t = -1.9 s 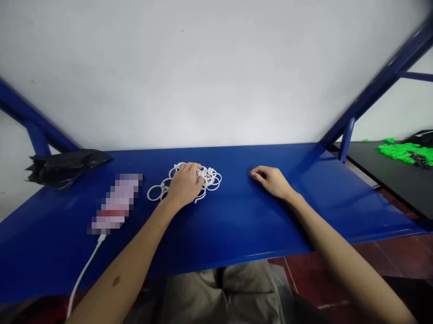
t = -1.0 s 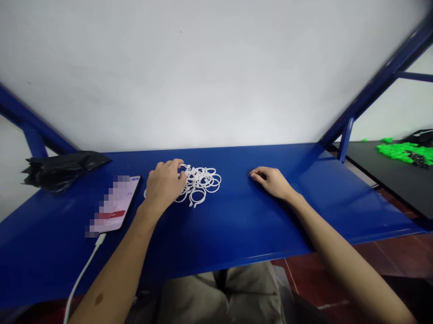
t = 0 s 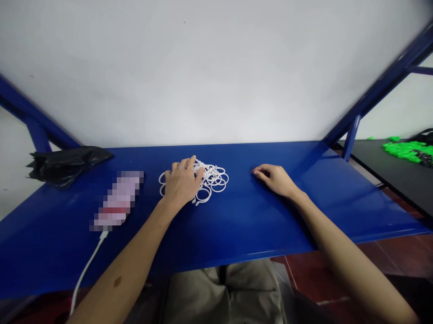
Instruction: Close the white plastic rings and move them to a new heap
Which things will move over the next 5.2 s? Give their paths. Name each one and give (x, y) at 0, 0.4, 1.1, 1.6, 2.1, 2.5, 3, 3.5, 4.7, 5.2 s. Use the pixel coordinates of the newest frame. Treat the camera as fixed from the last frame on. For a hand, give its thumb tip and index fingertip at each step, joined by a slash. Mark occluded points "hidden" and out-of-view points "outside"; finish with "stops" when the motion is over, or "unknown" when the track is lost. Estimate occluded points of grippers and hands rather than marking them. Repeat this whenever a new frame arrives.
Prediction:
heap of white plastic rings: (194, 181) (194, 181) (193, 182) (193, 182) (192, 182) (190, 181) (184, 181) stops
white plastic ring: hidden hidden hidden hidden (229, 180) (230, 180) (236, 176) (230, 184) (242, 187) (280, 167)
white plastic ring: (203, 193) (203, 193) (207, 202) stops
left hand: (202, 167)/(195, 156) (201, 168)/(201, 160) (221, 188)/(215, 171) (210, 175)/(212, 176) (206, 178)/(220, 178) (218, 183)/(225, 180) (217, 178)/(219, 172) (224, 180)/(229, 179) (223, 183)/(223, 169) (218, 175)/(217, 176)
right hand: (255, 171)/(252, 173) (255, 171)/(254, 174) (256, 171)/(253, 174) (255, 172)/(252, 174) (255, 172)/(252, 174) (237, 187)/(233, 176) (241, 184)/(236, 183) (236, 191)/(233, 179) (243, 182)/(237, 183) (268, 161)/(266, 160)

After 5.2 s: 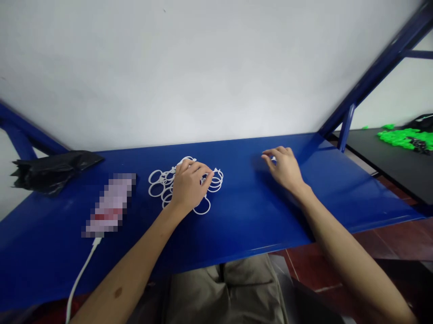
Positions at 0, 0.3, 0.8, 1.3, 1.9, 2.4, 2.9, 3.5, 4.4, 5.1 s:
white plastic ring: (215, 183) (224, 187) (228, 194) (238, 174) (277, 158) stops
white plastic ring: hidden hidden hidden hidden (224, 177) (233, 187) (234, 199) (266, 153) hidden (270, 156)
white plastic ring: hidden hidden hidden hidden hidden (219, 175) (219, 175) (219, 175) (229, 176) (230, 196)
left hand: (212, 173)/(212, 175) (221, 182)/(219, 185) (227, 182)/(225, 187) (227, 187)/(221, 176) (220, 182)/(220, 184) (236, 192)/(236, 185) (229, 189)/(227, 196) (217, 183)/(213, 178) (222, 183)/(226, 183) (222, 182)/(224, 188)
right hand: (263, 156)/(261, 155) (228, 187)/(228, 185) (232, 190)/(230, 192) (243, 170)/(237, 169) (279, 148)/(279, 149) (234, 183)/(231, 181) (234, 194)/(230, 196) (268, 148)/(265, 148) (248, 160)/(246, 162) (231, 190)/(226, 193)

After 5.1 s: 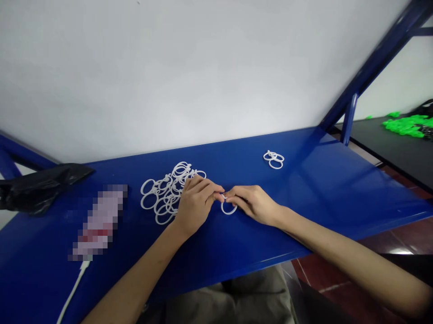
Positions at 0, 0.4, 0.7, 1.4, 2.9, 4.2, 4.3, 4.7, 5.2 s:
white plastic ring: (229, 205) (237, 186) (270, 145) hidden (266, 152) stops
white plastic ring: hidden hidden hidden (218, 177) (226, 192) (275, 151) stops
white plastic ring: hidden hidden hidden (203, 174) (203, 174) (206, 179) (207, 179) (218, 181) (228, 194)
left hand: (220, 189)/(222, 196) (219, 188)/(213, 180) (210, 188)/(208, 186) (217, 187)/(218, 188) (225, 196)/(220, 196) (210, 182)/(208, 185) (210, 180)/(209, 183) (215, 182)/(218, 185) (224, 186)/(220, 188)
right hand: (229, 199)/(224, 202) (238, 179)/(231, 180) (274, 146)/(273, 145) (255, 152)/(259, 158) (233, 188)/(229, 189) (284, 150)/(283, 150) (286, 148)/(285, 149) (239, 177)/(236, 166) (229, 190)/(225, 186)

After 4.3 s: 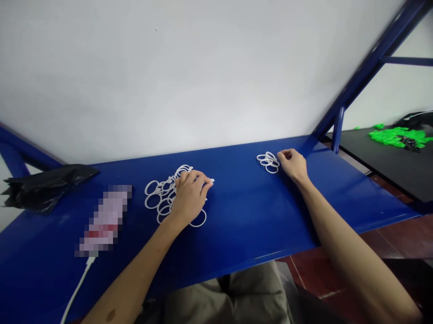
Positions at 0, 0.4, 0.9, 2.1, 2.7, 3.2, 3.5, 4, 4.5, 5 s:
white plastic ring: (208, 181) (218, 182) (227, 194) (278, 149) (277, 150) (275, 159) stops
white plastic ring: hidden hidden hidden hidden hidden hidden hidden hidden (211, 194) (224, 192)
left hand: (210, 182)/(209, 185) (215, 184)/(218, 186) (223, 188)/(220, 189) (211, 193)/(207, 187) (208, 197)/(212, 191) (199, 194)/(207, 190) (193, 194)/(204, 188) (200, 199)/(207, 195) (217, 190)/(213, 188) (226, 202)/(223, 194)
right hand: (280, 154)/(279, 155) (237, 179)/(234, 169) (228, 191)/(224, 187) (276, 149)/(277, 151) (278, 153)/(276, 153) (279, 161)/(274, 161) (284, 161)/(278, 159) (265, 158)/(259, 157) (229, 193)/(227, 184) (230, 186)/(228, 188)

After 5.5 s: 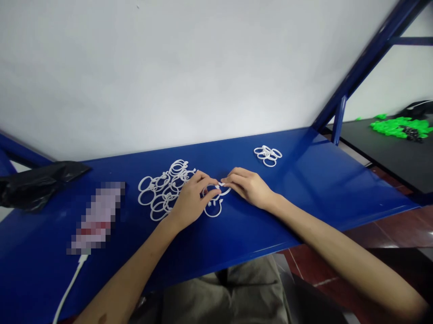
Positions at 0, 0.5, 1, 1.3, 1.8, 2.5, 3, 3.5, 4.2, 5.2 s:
white plastic ring: (224, 189) (228, 186) (220, 186) (222, 192) (221, 196) (244, 161) (271, 155) (271, 156) (271, 156) hidden
white plastic ring: hidden (228, 200) (207, 187) (207, 187) (207, 187) (207, 187) (206, 191) (209, 186) (221, 191) (277, 160)
left hand: (218, 188)/(219, 186) (222, 194)/(221, 197) (203, 183)/(197, 194) (204, 181)/(198, 189) (217, 183)/(216, 189) (217, 185)/(218, 183) (200, 196)/(213, 189) (208, 189)/(209, 192) (219, 189)/(223, 183) (216, 197)/(226, 190)
right hand: (227, 184)/(223, 185) (229, 180)/(225, 180) (227, 186)/(221, 185) (226, 188)/(221, 187) (224, 190)/(219, 192) (249, 158)/(247, 158) (273, 157)/(273, 157) (274, 151)/(271, 151) (228, 185)/(224, 183) (276, 153)/(276, 154)

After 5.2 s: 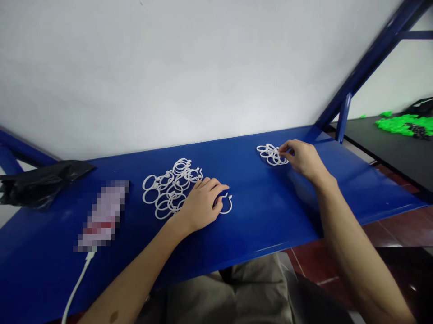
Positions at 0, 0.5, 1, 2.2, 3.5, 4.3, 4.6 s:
white plastic ring: (224, 204) (225, 206) (227, 195) (228, 196) (259, 161) stops
white plastic ring: hidden hidden hidden hidden (206, 180) (232, 190) (230, 189)
left hand: (220, 195)/(229, 189) (221, 198)/(233, 193) (222, 187)/(226, 184) (215, 185)/(222, 181) (205, 180)/(208, 177) (226, 188)/(226, 180) (229, 194)/(226, 180)
right hand: (280, 151)/(280, 153) (277, 154)/(276, 154) (231, 190)/(229, 176) (230, 192)/(228, 197) (273, 150)/(273, 151) (228, 184)/(227, 187) (228, 184)/(230, 179)

